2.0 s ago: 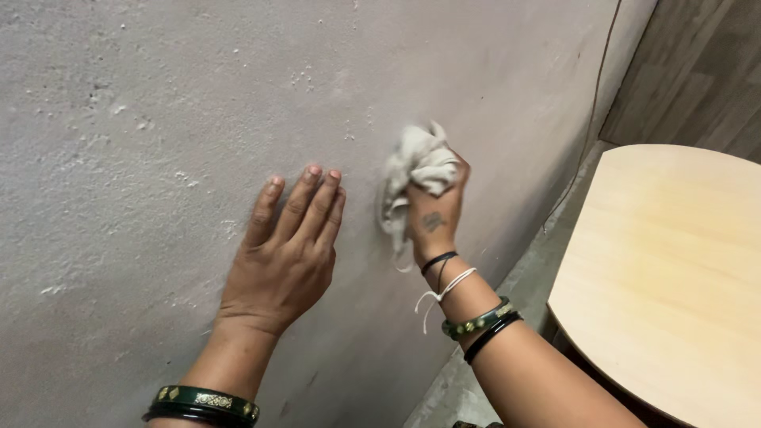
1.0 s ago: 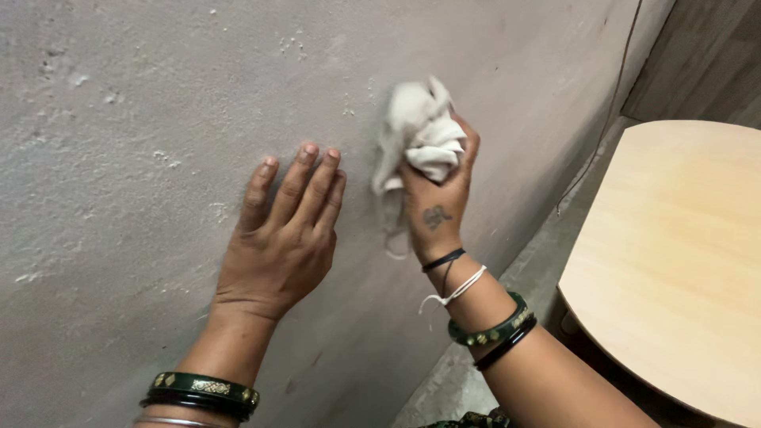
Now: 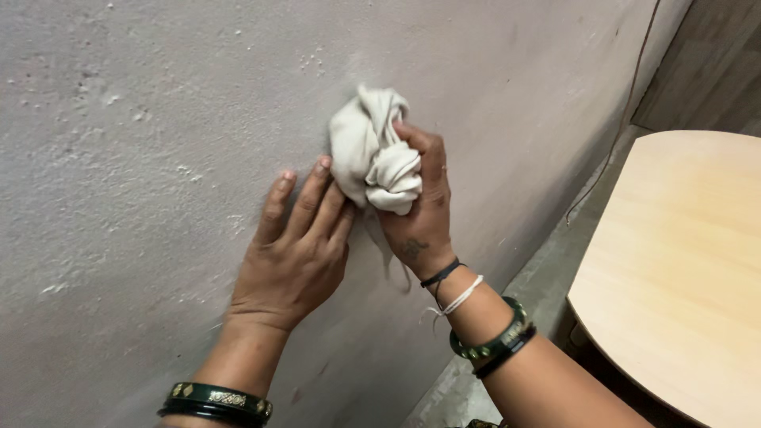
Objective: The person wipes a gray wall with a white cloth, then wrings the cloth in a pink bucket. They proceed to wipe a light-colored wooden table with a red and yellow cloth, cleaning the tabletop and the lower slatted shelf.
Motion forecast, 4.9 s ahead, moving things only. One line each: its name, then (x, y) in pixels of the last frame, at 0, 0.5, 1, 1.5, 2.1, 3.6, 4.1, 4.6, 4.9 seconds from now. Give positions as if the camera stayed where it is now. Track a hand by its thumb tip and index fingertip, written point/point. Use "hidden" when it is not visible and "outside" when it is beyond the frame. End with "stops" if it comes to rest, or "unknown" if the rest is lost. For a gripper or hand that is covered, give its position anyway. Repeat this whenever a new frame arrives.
white cloth: (375, 151) (440, 161) (452, 194) (386, 151) (375, 110) (397, 101) (442, 140) (435, 166) (436, 133)
left hand: (344, 224)/(350, 188) (346, 230)/(353, 187) (350, 226)/(352, 188) (351, 222)/(353, 189) (344, 230)/(350, 193) (374, 181)/(368, 138) (371, 180)/(386, 131) (370, 184)/(388, 137) (372, 186)/(385, 140)
right hand: (369, 183)/(409, 130) (425, 174)/(465, 145) (440, 198)/(474, 181) (377, 188)/(417, 134) (355, 158)/(413, 87) (385, 146)/(435, 83) (432, 155)/(473, 123) (431, 177)/(461, 149) (414, 156)/(473, 117)

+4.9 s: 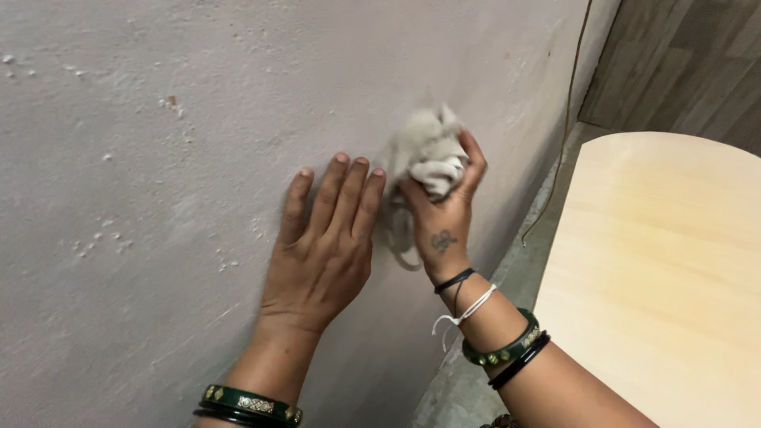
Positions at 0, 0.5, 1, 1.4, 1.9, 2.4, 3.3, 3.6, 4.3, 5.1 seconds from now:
white cloth: (424, 155) (440, 207) (410, 175) (443, 195) (420, 172) (410, 126) (385, 68) (459, 69) (442, 117) (301, 156)
left hand: (360, 220)/(372, 170) (361, 225)/(375, 181) (370, 244)/(376, 205) (373, 242)/(366, 231) (371, 245)/(368, 228) (365, 246)/(359, 243) (332, 178)/(353, 137) (316, 189)/(335, 153) (300, 199)/(309, 175) (161, 313)/(164, 277)
right hand: (402, 180)/(462, 136) (431, 218)/(460, 193) (394, 210)/(423, 161) (429, 208)/(467, 171) (406, 198)/(429, 162) (376, 169)/(418, 99) (362, 119)/(378, 62) (433, 68)/(517, 16) (417, 120)/(486, 74) (269, 189)/(337, 110)

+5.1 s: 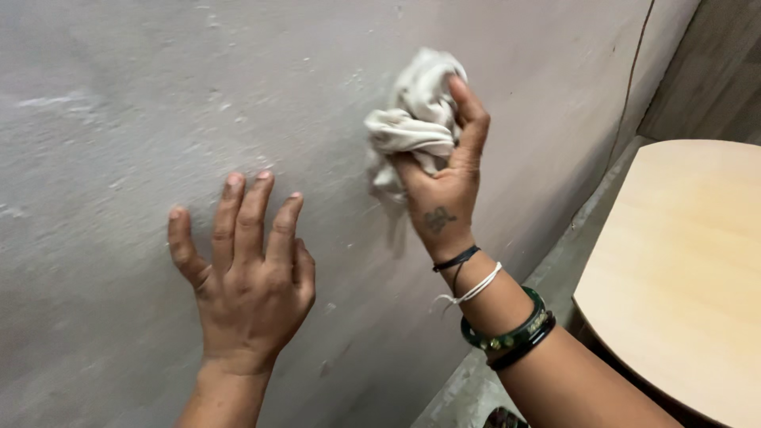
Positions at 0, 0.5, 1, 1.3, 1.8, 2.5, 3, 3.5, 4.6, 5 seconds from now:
white cloth: (415, 119) (399, 179) (263, 263) (370, 232) (290, 285) (182, 373) outside outside hidden outside
left hand: (292, 236)/(297, 208) (248, 283)/(255, 231) (214, 317)/(223, 272) (199, 331)/(214, 289) (190, 358)/(202, 312) outside/(129, 418) outside outside outside outside
right hand: (386, 144)/(450, 83) (382, 194)/(420, 157) (273, 296)/(265, 259) (343, 249)/(387, 205) (289, 313)/(288, 275) (199, 405)/(174, 362) outside outside unknown

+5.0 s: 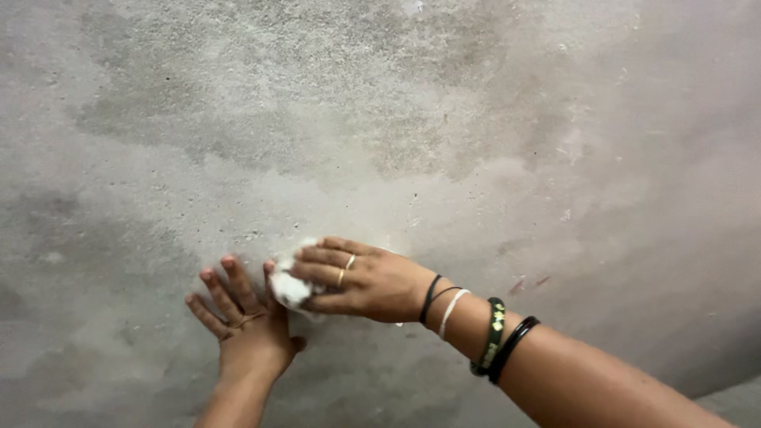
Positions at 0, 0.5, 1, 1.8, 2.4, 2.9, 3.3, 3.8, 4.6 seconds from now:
white cloth: (294, 281) (267, 158) (222, 203) (189, 174) (146, 222) (220, 325) (199, 250) (277, 279) (354, 263)
left hand: (304, 341)/(263, 261) (297, 331)/(252, 265) (265, 335)/(223, 335) (203, 341)/(211, 343) (197, 348)/(201, 348) (201, 355)/(207, 352) (210, 361)/(213, 360) (232, 357)/(233, 354) (298, 343)/(300, 332)
right hand: (329, 302)/(296, 303) (297, 189)/(244, 182) (262, 238)/(219, 230) (216, 208)/(174, 198) (194, 266)/(137, 260) (241, 351)/(215, 358) (232, 283)/(197, 266) (298, 305)/(274, 297) (369, 293)/(349, 257)

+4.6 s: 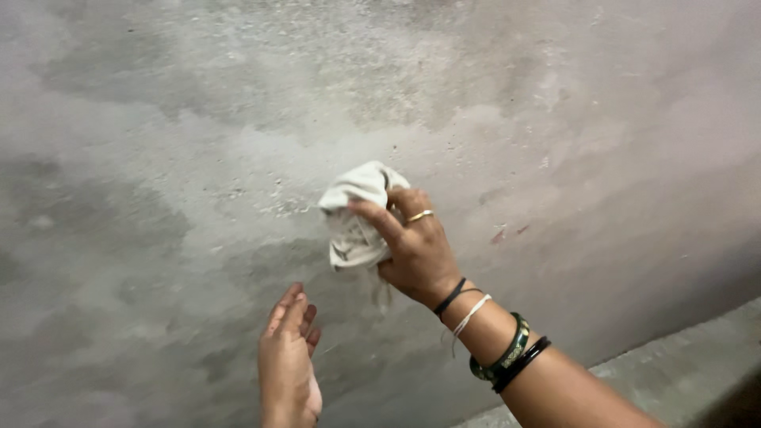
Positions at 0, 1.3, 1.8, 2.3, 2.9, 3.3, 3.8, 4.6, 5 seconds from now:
white cloth: (360, 214) outside outside hidden outside hidden hidden hidden hidden
left hand: (298, 300)/(298, 287) outside outside outside outside unknown
right hand: (375, 247)/(355, 208) outside outside outside outside unknown

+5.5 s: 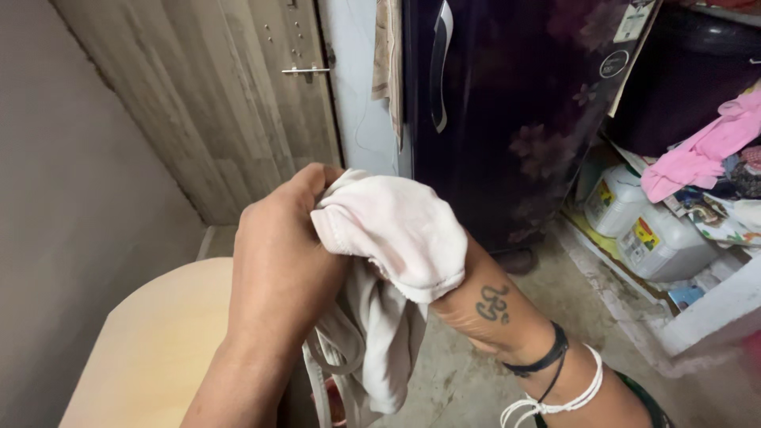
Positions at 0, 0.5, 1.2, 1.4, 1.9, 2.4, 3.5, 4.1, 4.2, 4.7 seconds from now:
white cloth: (383, 256) (358, 156) outside outside outside outside hidden hidden hidden hidden
left hand: (358, 213)/(348, 185) (325, 148)/(305, 132) (437, 16)/outside outside outside (374, 2)/outside (242, 356)/(230, 354) (319, 408)/(313, 406) (326, 416)/(317, 416) outside
right hand: (343, 263)/(340, 195) (376, 156)/(368, 118) outside outside outside (390, 1)/outside (248, 355)/(238, 356) (326, 406)/(321, 408) (331, 414)/(324, 418) outside

